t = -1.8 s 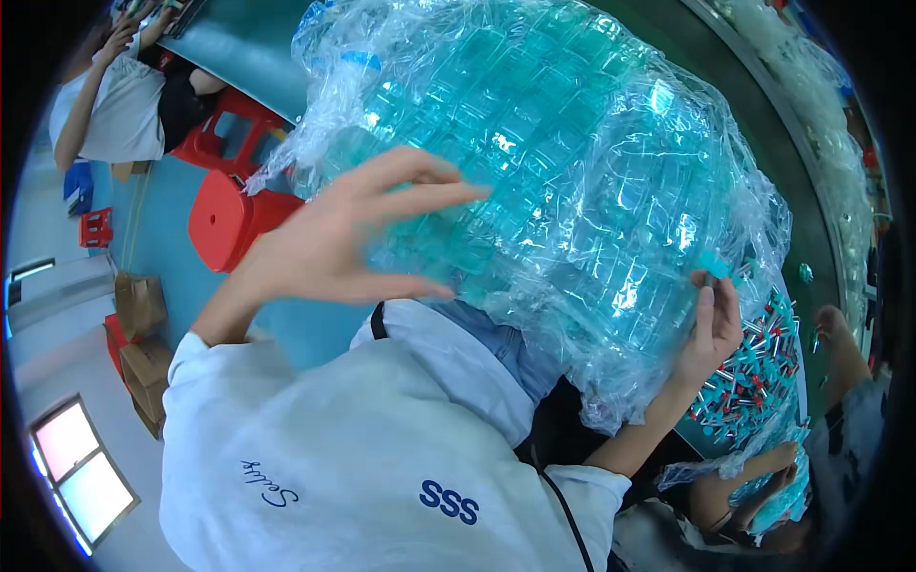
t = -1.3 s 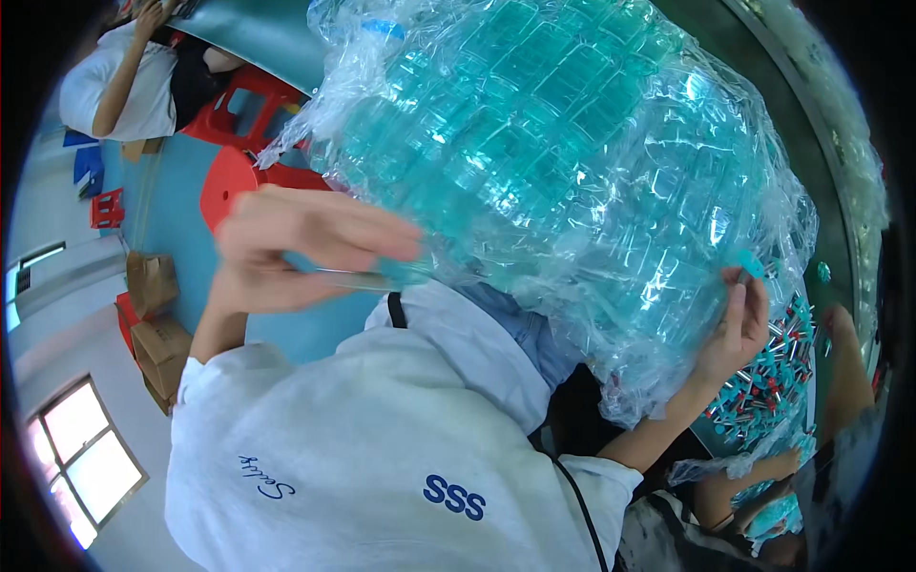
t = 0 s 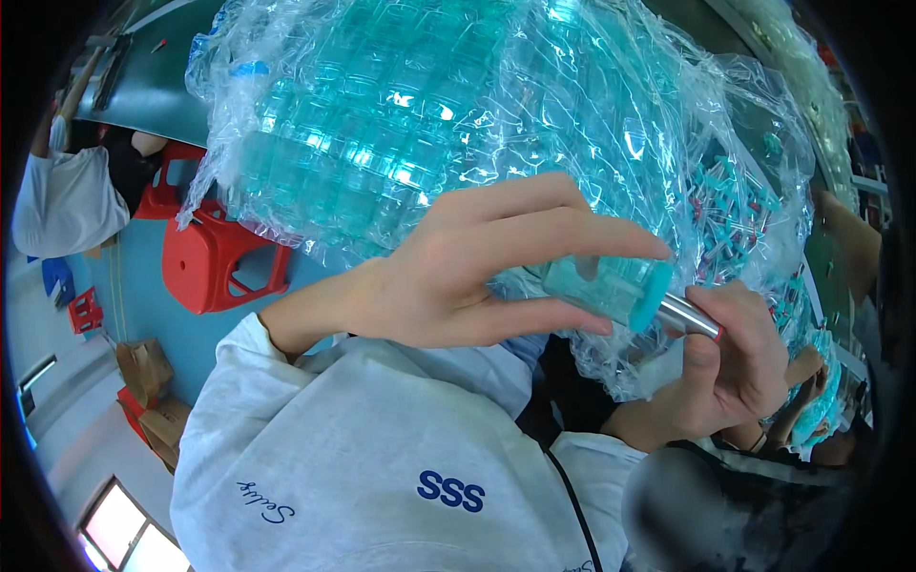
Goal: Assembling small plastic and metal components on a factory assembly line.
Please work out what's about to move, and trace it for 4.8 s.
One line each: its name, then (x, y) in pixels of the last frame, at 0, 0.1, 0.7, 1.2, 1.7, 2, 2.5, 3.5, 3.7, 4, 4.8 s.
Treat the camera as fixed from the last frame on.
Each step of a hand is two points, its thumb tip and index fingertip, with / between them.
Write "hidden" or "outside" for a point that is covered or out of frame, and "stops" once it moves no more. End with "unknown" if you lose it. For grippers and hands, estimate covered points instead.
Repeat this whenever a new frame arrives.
metal cylinder with teal collar and red tip: (678, 310) (678, 311) (673, 304) (655, 308) (648, 311) (643, 305) (646, 308) (643, 311) (640, 309) (627, 298) (608, 314)
left hand: (572, 337)/(639, 247) (578, 338)/(642, 244) (585, 334)/(644, 241) (574, 329)/(630, 240) (585, 331)/(632, 257) (583, 326)/(626, 252) (583, 327)/(628, 249) (588, 333)/(637, 263) (584, 338)/(630, 257) (583, 329)/(623, 256) (555, 292)/(598, 262)
right hand: (675, 343)/(705, 287) (670, 339)/(699, 285) (659, 324)/(681, 276) (641, 322)/(681, 295) (640, 321)/(666, 297) (637, 318)/(657, 292) (635, 324)/(657, 295) (631, 324)/(655, 300) (628, 321)/(654, 295) (627, 315)/(670, 265) (579, 334)/(625, 290)

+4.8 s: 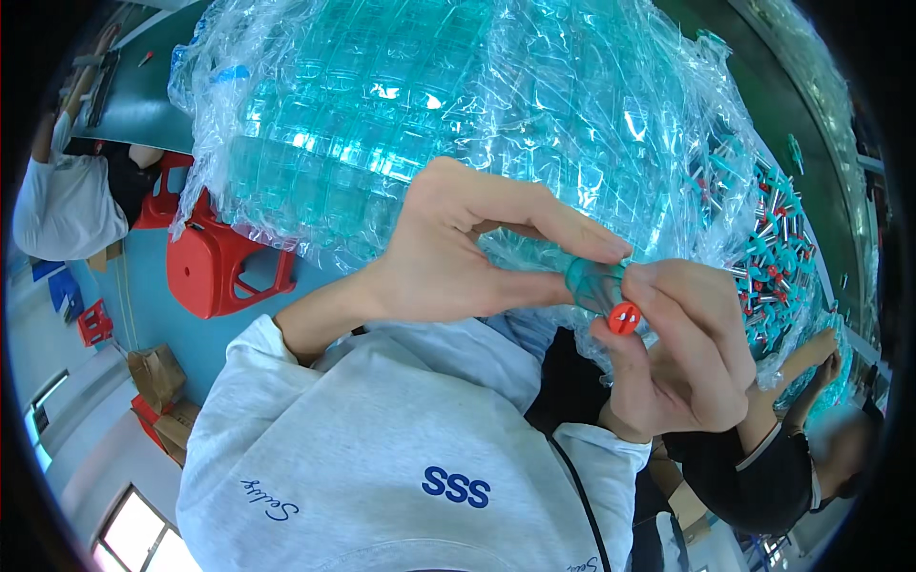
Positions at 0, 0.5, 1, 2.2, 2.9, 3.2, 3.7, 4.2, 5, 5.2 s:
clear teal plastic shell: (594, 283) (579, 293) outside hidden outside outside outside hidden hidden hidden
metal cylinder with teal collar and red tip: (615, 307) (596, 317) outside hidden outside outside outside hidden hidden hidden
clear teal plastic shell: hidden hidden hidden hidden hidden (225, 176) (566, 341) (609, 298) (593, 321) (592, 315)
metal cylinder with teal collar and red tip: hidden hidden hidden hidden hidden hidden hidden (695, 354) (636, 338) (632, 330)
left hand: (559, 284)/(603, 251) (564, 301)/(589, 267) outside (392, 192)/(438, 124) (153, 104)/(167, 58) (207, 155)/(224, 103) (557, 343)/(574, 371) (606, 355)/(667, 271) (591, 365)/(641, 305) (595, 357)/(643, 299)
right hand: (585, 330)/(633, 284) (595, 326)/(619, 301) (733, 251)/(797, 185) (636, 223)/(650, 189) (619, 219)/(646, 184) (793, 339)/(803, 294) (768, 263)/(778, 245) (675, 349)/(711, 335) (629, 356)/(650, 335) (628, 349)/(648, 327)

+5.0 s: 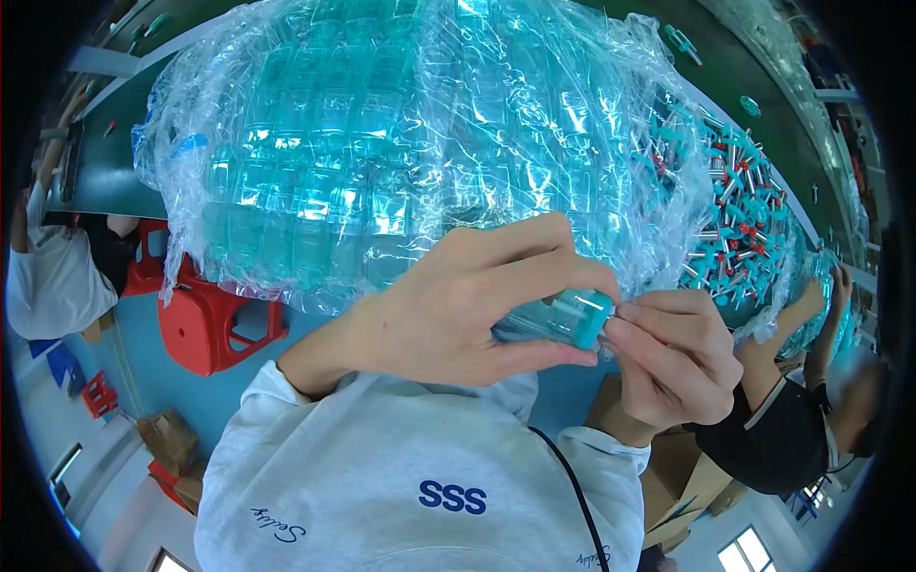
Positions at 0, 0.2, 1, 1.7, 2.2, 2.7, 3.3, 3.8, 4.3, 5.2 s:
clear teal plastic shell: (558, 316) (558, 308) (557, 305) (559, 310) (551, 307) (553, 311) (549, 308) (537, 284) (559, 308) (548, 308)
metal cylinder with teal collar and red tip: (604, 325) (599, 318) (619, 320) (615, 325) (607, 319) (612, 324) (604, 319) (590, 301) (588, 334) (566, 328)
left hand: (566, 358)/(602, 292) (569, 349)/(603, 286) (558, 345)/(589, 266) (565, 343)/(596, 270) (561, 349)/(589, 266) (566, 351)/(593, 269) (564, 343)/(589, 263) (553, 351)/(579, 259) (542, 336)/(574, 287) (526, 319)/(549, 295)
right hand: (604, 343)/(614, 319) (601, 336)/(611, 311) (611, 331)/(640, 305) (612, 340)/(638, 314) (600, 336)/(630, 307) (611, 342)/(637, 308) (606, 339)/(621, 303) (583, 314)/(623, 289) (565, 344)/(609, 303) (553, 337)/(576, 313)

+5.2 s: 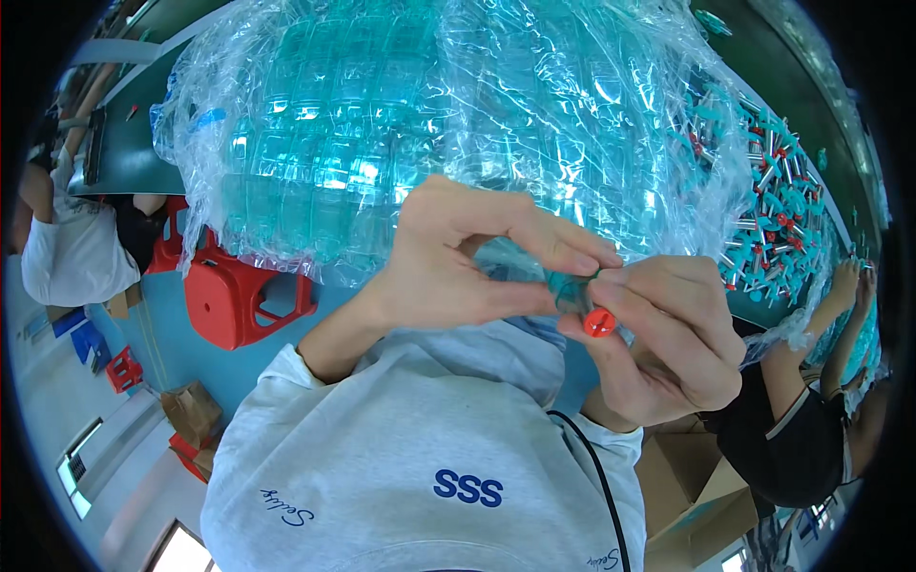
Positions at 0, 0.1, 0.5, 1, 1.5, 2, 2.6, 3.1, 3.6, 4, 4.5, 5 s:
clear teal plastic shell: (571, 287) (561, 313) outside outside hidden hidden outside outside outside hidden hidden hidden
metal cylinder with teal collar and red tip: (593, 313) (579, 337) outside hidden hidden hidden outside outside outside hidden hidden hidden
clear teal plastic shell: hidden hidden hidden hidden hidden hidden (308, 65) (453, 256) (513, 349) (579, 302) (597, 310) (585, 308)
metal cylinder with teal collar and red tip: hidden hidden hidden hidden hidden (584, 162) (568, 152) (776, 221) (700, 267) (665, 348) (661, 334) (643, 325)
left hand: (550, 302)/(575, 275) (538, 323)/(566, 294) outside outside (376, 149)/(379, 54) (404, 116)/(432, 57) (293, 102)/(316, 42) (468, 306)/(496, 208) (513, 333)/(546, 282) (584, 353)/(638, 263) (595, 354)/(653, 280) (593, 354)/(646, 285)
right hand: (578, 322)/(603, 296) (566, 340)/(590, 311) (657, 282)/(697, 239) (727, 299)/(751, 279) (808, 208)/(815, 195) (580, 184)/(578, 149) (573, 175)/(575, 143) (803, 265)/(788, 206) (676, 273)/(685, 235) (633, 356)/(675, 322) (631, 335)/(670, 311) (621, 331)/(655, 308)

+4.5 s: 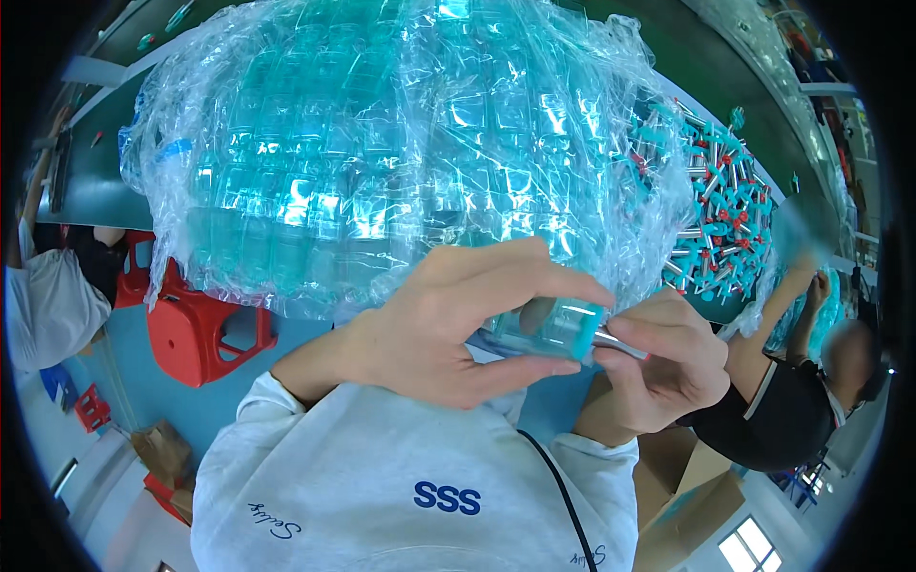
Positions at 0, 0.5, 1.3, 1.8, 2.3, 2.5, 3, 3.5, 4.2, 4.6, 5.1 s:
clear teal plastic shell: (547, 325) (536, 324) (542, 321) (544, 320) (540, 319) (540, 319) (537, 325) (534, 323) (539, 328) (552, 345) (560, 336)
metal cylinder with teal collar and red tip: (608, 340) (591, 335) (613, 333) (600, 329) (585, 324) (583, 323) (577, 332) (573, 327) (584, 337) (589, 353) (586, 361)
left hand: (549, 364)/(595, 293) (549, 365)/(590, 298) (546, 361)/(576, 287) (539, 357)/(562, 277) (542, 358)/(560, 274) (542, 360)/(559, 276) (538, 364)/(555, 280) (533, 370)/(548, 282) (522, 363)/(541, 299) (539, 360)/(563, 321) (539, 345)/(568, 312)
right hand: (581, 344)/(614, 319) (571, 341)/(601, 318) (598, 352)/(630, 321) (588, 345)/(621, 318) (578, 338)/(605, 309) (577, 336)/(602, 312) (589, 352)/(602, 315) (571, 356)/(591, 315) (585, 353)/(629, 339) (586, 370)/(618, 353) (553, 370)/(584, 341)

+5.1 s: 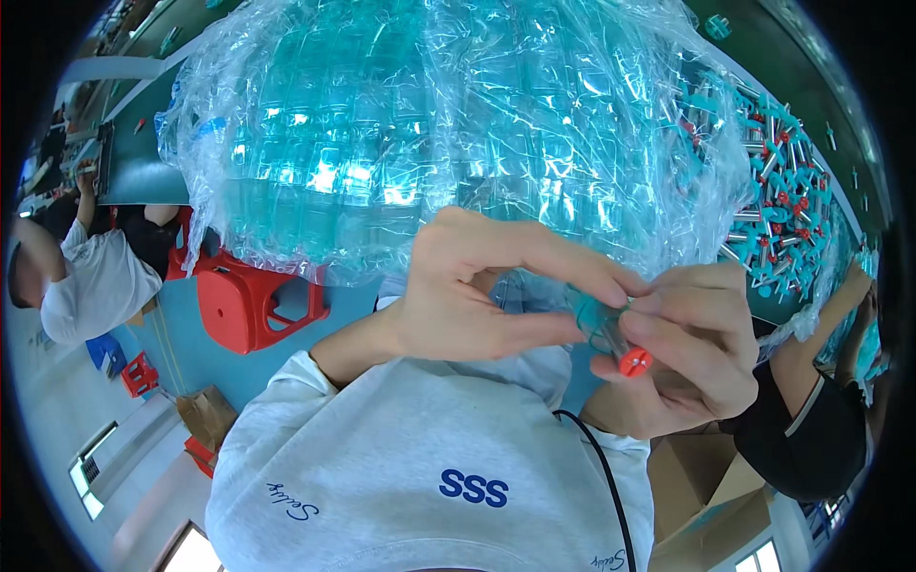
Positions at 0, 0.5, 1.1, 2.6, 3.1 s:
clear teal plastic shell: (598, 317) (574, 340) outside outside outside
metal cylinder with teal collar and red tip: (625, 350) (595, 368) outside outside outside
metal cylinder with teal collar and red tip: hidden hidden (834, 124) (834, 124) (812, 120)
left hand: (575, 327)/(608, 291) (550, 338)/(578, 310) outside unknown
right hand: (588, 357)/(623, 326) (572, 370)/(598, 351) (612, 317)/(664, 294) (548, 173)/(560, 111) (809, 119)/(817, 112)

